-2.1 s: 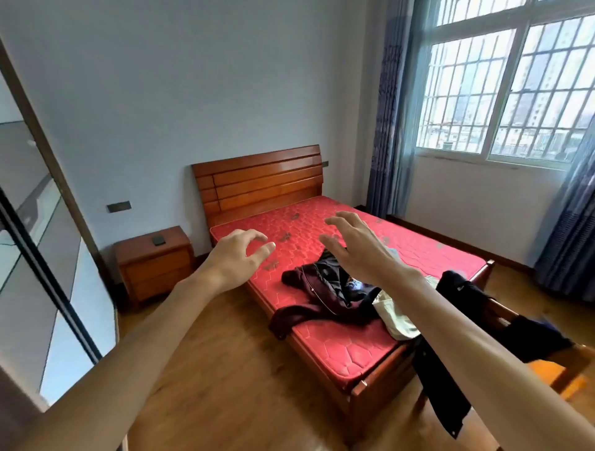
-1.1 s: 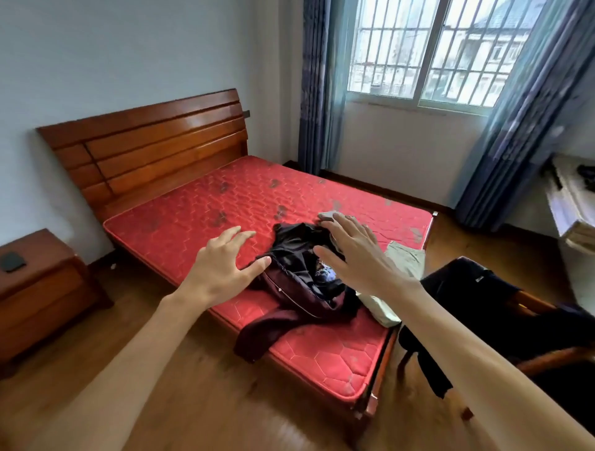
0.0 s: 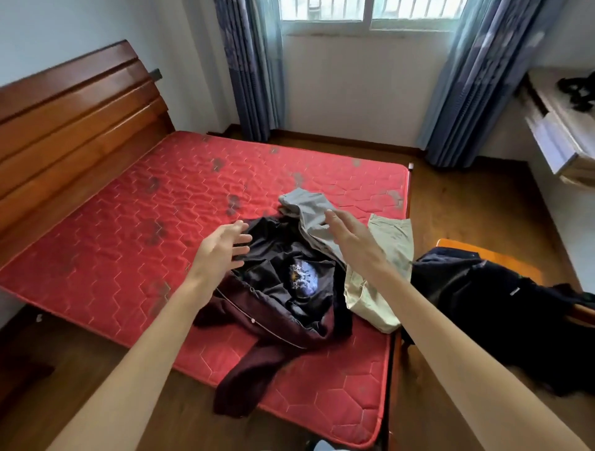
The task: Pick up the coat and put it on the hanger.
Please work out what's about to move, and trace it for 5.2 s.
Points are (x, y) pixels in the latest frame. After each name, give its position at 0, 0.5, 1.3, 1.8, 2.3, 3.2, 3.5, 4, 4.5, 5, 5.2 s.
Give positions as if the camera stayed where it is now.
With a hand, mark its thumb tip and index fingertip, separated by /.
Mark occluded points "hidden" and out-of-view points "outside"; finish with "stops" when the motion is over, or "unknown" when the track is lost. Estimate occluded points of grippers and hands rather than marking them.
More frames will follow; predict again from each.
maroon zip coat with black lining: (277, 284) (277, 284) (277, 284) (279, 283) (271, 283) (248, 208) (222, 235) (241, 241) (301, 223) (308, 240) (298, 229)
left hand: (239, 221)/(249, 227) (289, 236)/(288, 235) (302, 303)/(301, 311) (284, 325)/(274, 325) (272, 275)/(269, 294) (215, 157)/(217, 105) (188, 158)/(181, 121) (149, 137)/(156, 140) (249, 169)/(245, 160) (231, 132)/(235, 157) (225, 91)/(233, 117)
right hand: (328, 213)/(322, 212) (352, 234)/(353, 237) (317, 308)/(321, 305) (295, 335)/(301, 338) (265, 305)/(281, 308) (272, 253)/(268, 273) (244, 248)/(246, 249) (235, 172)/(235, 161) (274, 99)/(253, 96) (313, 66)/(331, 109) (293, 104)/(311, 133)

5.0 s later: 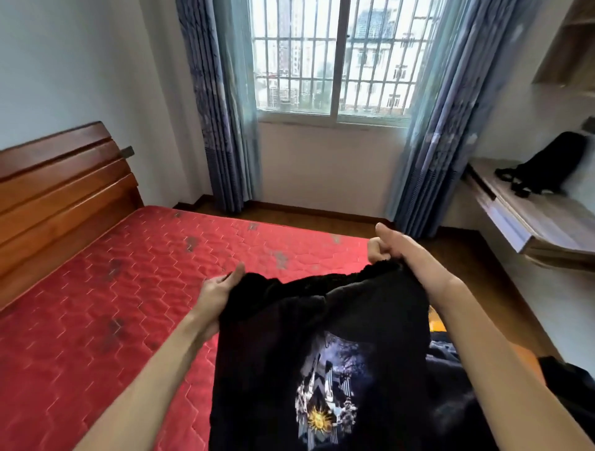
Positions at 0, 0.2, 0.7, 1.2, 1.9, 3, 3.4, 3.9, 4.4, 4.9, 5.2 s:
maroon zip coat with black lining: (321, 363) (309, 349) (236, 306) (157, 364) outside hidden hidden hidden hidden hidden hidden
left hand: (249, 265)/(250, 289) (253, 232)/(258, 255) (184, 134)/(200, 162) (0, 218)/outside unknown
right hand: (372, 228)/(384, 263) (339, 255)/(353, 279) (265, 310)/(258, 276) (182, 208)/(233, 249) unknown

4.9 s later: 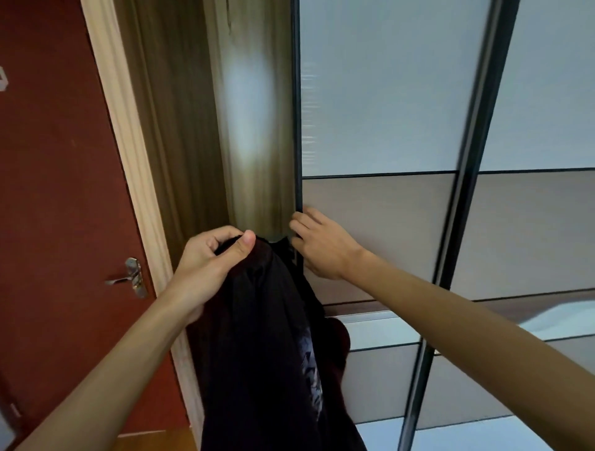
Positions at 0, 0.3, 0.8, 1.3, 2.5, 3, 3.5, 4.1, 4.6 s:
maroon zip coat with black lining: (270, 353) (296, 356) (315, 348) (326, 350) (299, 274) (290, 177) (235, 152) (221, 140) (227, 177)
grey and beige sliding wardrobe door: (381, 223) (407, 222) (447, 204) (467, 210) (523, 225) stops
pink wire hanger: hidden (276, 5) (276, 5) (276, 5) (276, 5) (276, 5) outside outside (313, 43)
left hand: (254, 232)/(259, 251) (289, 232)/(289, 256) (307, 254)/(313, 271) (314, 262)/(318, 277) (258, 134)/(252, 155) (247, 35)/(256, 83) (232, 29)/(240, 71) (213, 17)/(196, 67) (213, 17)/(194, 65)
right hand: (305, 253)/(303, 240) (352, 253)/(341, 232) (432, 245)/(404, 225) (457, 246)/(444, 220) (363, 186)/(360, 188) (330, 107)/(330, 114) outside outside (255, 50)/(260, 63)

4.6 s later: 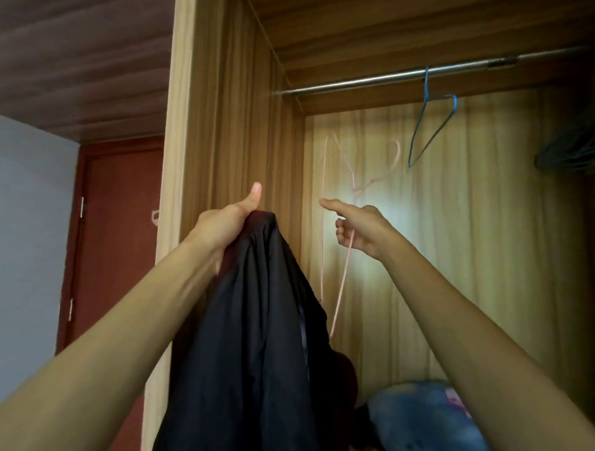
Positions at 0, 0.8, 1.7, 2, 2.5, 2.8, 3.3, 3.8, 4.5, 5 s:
maroon zip coat with black lining: (260, 349) outside hidden hidden hidden hidden hidden hidden hidden hidden
left hand: (268, 182)/(255, 220) (270, 288)/(247, 343) outside outside outside outside unknown
right hand: (322, 202)/(331, 212) outside unknown

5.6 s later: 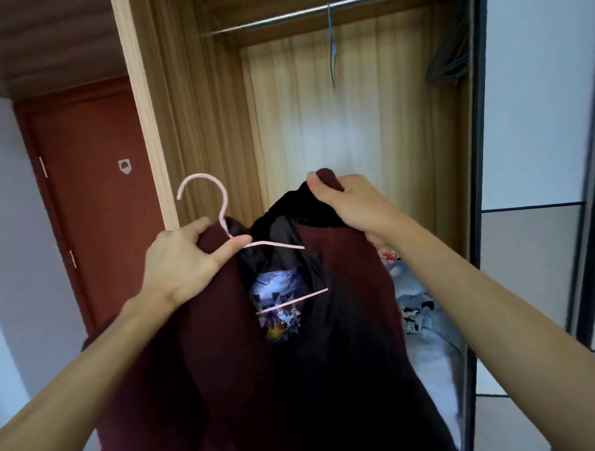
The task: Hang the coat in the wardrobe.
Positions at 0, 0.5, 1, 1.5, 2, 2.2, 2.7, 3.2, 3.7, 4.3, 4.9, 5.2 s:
maroon zip coat with black lining: (274, 339) (284, 317) (310, 296) (331, 261) (302, 222) (302, 198) (277, 161) (261, 137) (265, 137) (243, 155) (251, 176) (259, 189)
pink wire hanger: (251, 270) (232, 217) (280, 201) (306, 162) (274, 128) (274, 97) (244, 55) (236, 40) (239, 38) (231, 45) (232, 51) (232, 51)
left hand: (247, 236)/(226, 240) (233, 198)/(219, 219) (273, 174)/(259, 184) (306, 148)/(304, 155) (272, 122)/(281, 127) (264, 105)/(258, 94) (233, 73)/(237, 75) (228, 56)/(237, 58) (230, 69)/(239, 79) (207, 66)/(222, 75) (205, 89)/(212, 94) (207, 110)/(210, 113)
right hand: (304, 173)/(318, 207) (296, 244)/(280, 228) (373, 226)/(391, 229) (339, 174)/(343, 185) (276, 144)/(279, 149) (262, 100)/(277, 119) (238, 40)/(260, 68) (234, 32)/(248, 53) (235, 44)/(248, 60) (231, 54)/(233, 74) (238, 86)/(242, 97) (243, 110)/(242, 112)

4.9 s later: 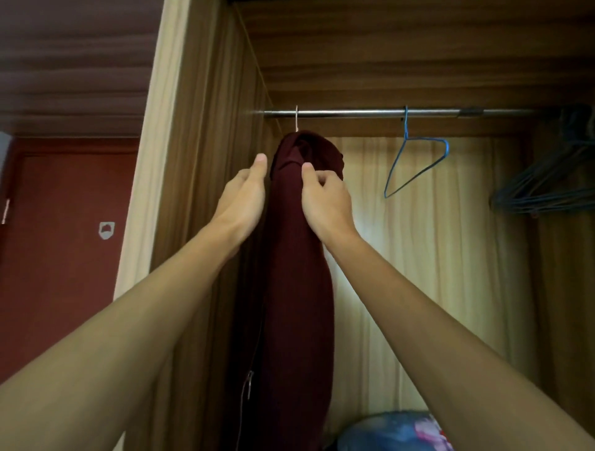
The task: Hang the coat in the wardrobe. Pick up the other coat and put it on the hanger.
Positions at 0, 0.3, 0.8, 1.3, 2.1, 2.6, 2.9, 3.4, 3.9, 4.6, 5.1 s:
maroon zip coat with black lining: (293, 298) (312, 334) (312, 334) (312, 334) hidden hidden hidden hidden hidden hidden hidden
left hand: (258, 154)/(260, 165) (260, 182)/(255, 189) outside unknown
right hand: (307, 161)/(303, 177) (319, 194)/(308, 197) outside unknown

